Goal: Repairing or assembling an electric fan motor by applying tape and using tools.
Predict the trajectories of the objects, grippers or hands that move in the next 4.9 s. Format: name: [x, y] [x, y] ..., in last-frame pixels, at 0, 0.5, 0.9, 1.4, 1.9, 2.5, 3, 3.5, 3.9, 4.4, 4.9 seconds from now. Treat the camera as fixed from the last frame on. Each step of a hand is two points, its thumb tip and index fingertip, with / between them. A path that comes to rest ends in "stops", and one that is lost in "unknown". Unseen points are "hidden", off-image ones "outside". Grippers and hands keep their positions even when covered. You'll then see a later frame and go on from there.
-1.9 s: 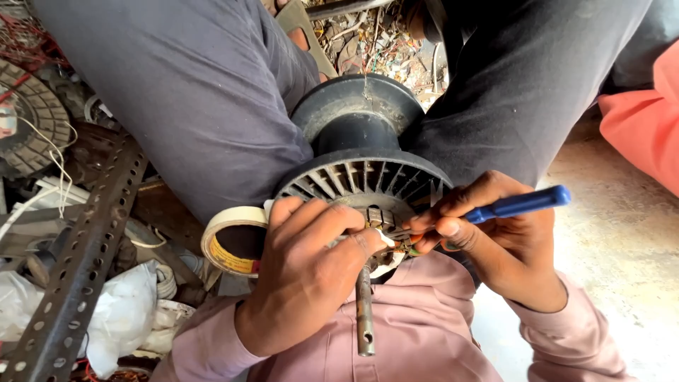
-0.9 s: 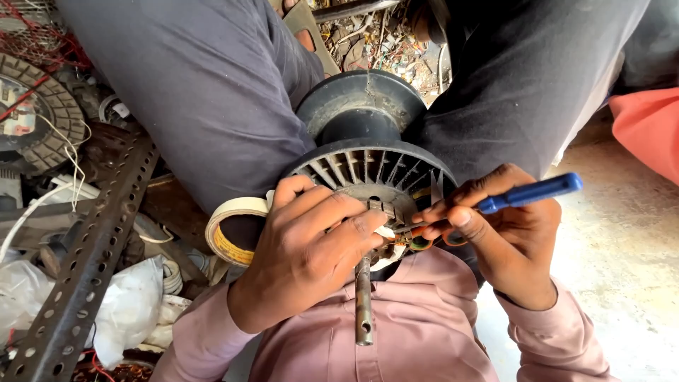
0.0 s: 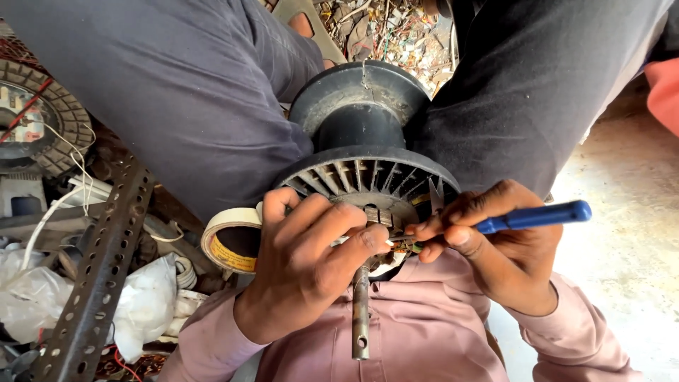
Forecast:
blue-handled screwdriver: [492, 225] [550, 234] [606, 246] [568, 254] [452, 197] [547, 247] [532, 293] [559, 271] [400, 210] [390, 199] [390, 199]
roll of masking tape: [240, 240] [240, 240] [240, 240] [240, 240] [240, 240] [240, 240] [240, 240] [240, 240] [240, 240] [240, 240] [234, 264]
fan motor stator with shaft: [371, 248] [373, 246] [368, 249] [355, 256] [343, 242] [345, 274] [354, 268] [334, 256] [334, 255] [359, 245] [359, 245]
left hand: [370, 243]/[381, 234] [385, 254]/[394, 235] [383, 254]/[401, 245] [327, 319]/[353, 334] [331, 331]/[343, 330] [327, 333]/[331, 322] [327, 306]/[331, 297] [306, 342]/[312, 340] [330, 360]/[333, 355] [272, 310]/[220, 319] [275, 285]/[188, 302]
right hand: [460, 228]/[468, 219] [505, 240]/[512, 236] [577, 243]/[584, 238] [541, 271]/[612, 249] [437, 231]/[459, 210] [500, 257]/[532, 238] [492, 316]/[493, 291] [520, 296]/[547, 273] [406, 236]/[417, 230] [451, 269]/[454, 274] [361, 300]/[358, 316]

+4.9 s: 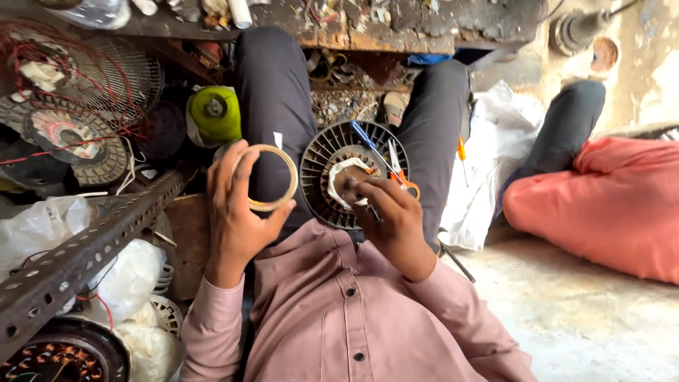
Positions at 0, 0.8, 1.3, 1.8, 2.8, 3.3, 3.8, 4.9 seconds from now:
roll of masking tape: [265, 177] [323, 287] [343, 271] [325, 155] [329, 141] [329, 136] stops
left hand: [290, 201]/[252, 150] [321, 333]/[321, 265] [337, 325]/[337, 247] [354, 164]/[313, 147] [375, 149]/[333, 127] [374, 145]/[332, 121] [372, 146]/[328, 130] [362, 143]/[323, 127]
right hand: [355, 201]/[357, 184] [372, 263]/[370, 259] [392, 256]/[393, 249] [383, 179]/[390, 172] [377, 193]/[380, 188] [373, 187]/[376, 181] [371, 182]/[373, 178] [361, 175]/[365, 154]

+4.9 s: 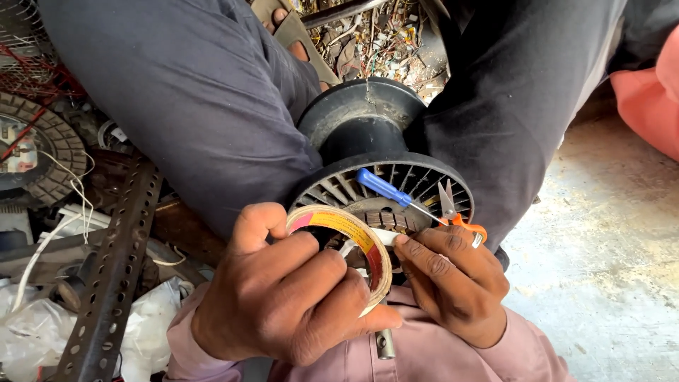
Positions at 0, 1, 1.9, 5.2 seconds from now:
roll of masking tape: [333, 260] [333, 258] [337, 254] [294, 261]
orange-handled scissors: [451, 219] [451, 219] [456, 241] [442, 211]
left hand: [398, 315]/[329, 298] [389, 345]/[335, 287] [398, 362]/[347, 299] [336, 342]/[290, 289]
right hand: [397, 250]/[403, 234] [475, 270]/[480, 259] [456, 251]/[470, 228] [512, 150]/[455, 120]

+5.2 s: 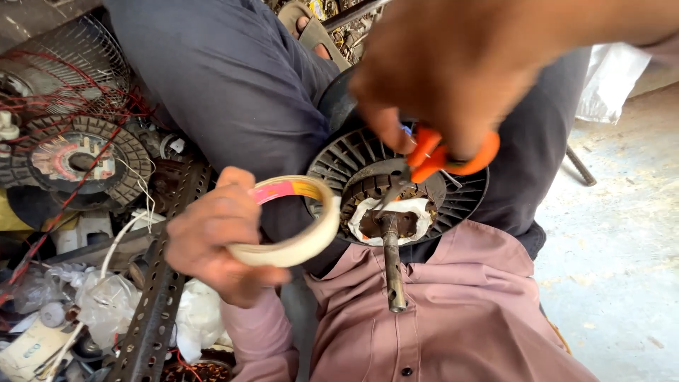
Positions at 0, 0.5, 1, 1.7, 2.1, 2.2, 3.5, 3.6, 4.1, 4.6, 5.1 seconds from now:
blue-handled screwdriver: [407, 133] [407, 133] [407, 133] [407, 133] [407, 133] [407, 133] [422, 95] [565, 67] [522, 194] [511, 178] [505, 167]
roll of masking tape: [282, 222] [241, 202] [259, 190] stops
orange-handled scissors: [419, 168] [376, 145] [460, 197] [454, 189] stops
fan motor stator with shaft: [389, 215] [389, 215] [389, 215] [389, 224] [391, 221] [393, 222] [379, 226] [374, 226] [386, 231] stops
left hand: [300, 274]/[270, 238] [172, 236]/[207, 217] [206, 234]/[145, 200] [399, 234]/[410, 215] [391, 221]/[386, 199] [391, 221]/[380, 196] [403, 259]/[401, 258] [411, 247]/[406, 249] [429, 214]/[429, 204] [420, 201]/[433, 190] [418, 205]/[430, 189]
right hand: [473, 94]/[422, 77] [454, 189]/[393, 142] [453, 221]/[473, 195] [442, 230]/[444, 217] [412, 223]/[419, 209] [410, 225]/[420, 211] [423, 115]/[437, 79] [547, 66]/[559, 34] [564, 179]/[563, 167] [549, 162]/[548, 151] [533, 152]/[540, 143]

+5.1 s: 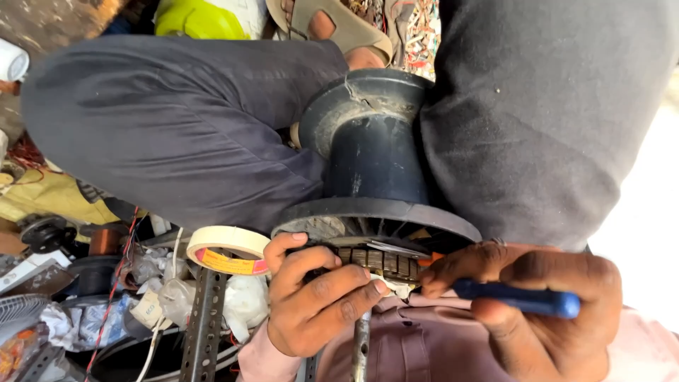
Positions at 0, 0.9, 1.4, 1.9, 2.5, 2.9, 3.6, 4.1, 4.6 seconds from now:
blue-handled screwdriver: [475, 290] [488, 343] [522, 302] [506, 367] [417, 356] [325, 325] [285, 313] [258, 250] [223, 264]
fan motor stator with shaft: [371, 276] [354, 299] [357, 311] [345, 303] [309, 300] [294, 297] [292, 294] [281, 292] [281, 294]
left hand: [376, 294]/[384, 287] [385, 309]/[368, 309] [359, 308]/[352, 310] [355, 317]/[345, 311] [323, 317]/[309, 317] [309, 316]/[291, 315] [312, 316]/[289, 341] [306, 297]/[267, 332] [301, 309]/[267, 320]
right hand: [497, 308]/[528, 275] [510, 370]/[533, 343] [563, 329]/[595, 307] outside outside/[493, 361] [336, 344]/[361, 287] [307, 320]/[295, 283] [259, 263]/[259, 234] [225, 279]/[228, 241]

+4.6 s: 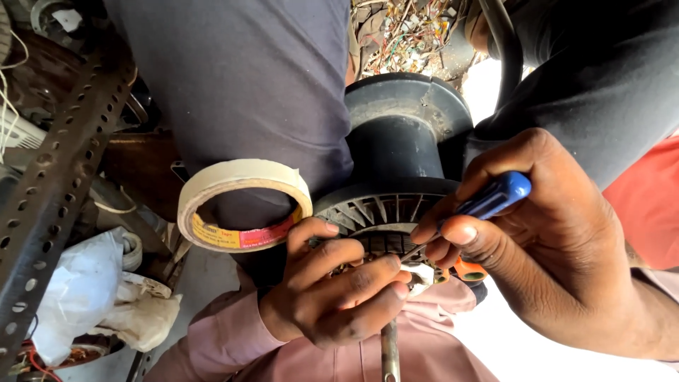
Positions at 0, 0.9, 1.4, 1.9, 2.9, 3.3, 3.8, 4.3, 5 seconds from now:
blue-handled screwdriver: [465, 215] [492, 219] [503, 240] [490, 237] [500, 246] [490, 251] [503, 234] [609, 308] [550, 303]
fan motor stator with shaft: [389, 267] [389, 267] [400, 268] [397, 282] [393, 341] [388, 340] [385, 333] [390, 322] [444, 344]
left hand: [399, 284]/[399, 291] [412, 280]/[414, 292] [415, 281]/[424, 281] [414, 288]/[430, 277] [411, 311]/[405, 323] [390, 324]/[409, 333] [405, 319]/[404, 328] [411, 301]/[440, 307] [452, 328]/[486, 320]
right hand: [463, 231]/[472, 194] [497, 228]/[512, 201] [517, 248]/[535, 227] [499, 231]/[518, 210] [504, 251]/[560, 181] [506, 250]/[525, 235] [519, 231]/[533, 221] [620, 314]/[623, 295] [581, 309]/[582, 296]

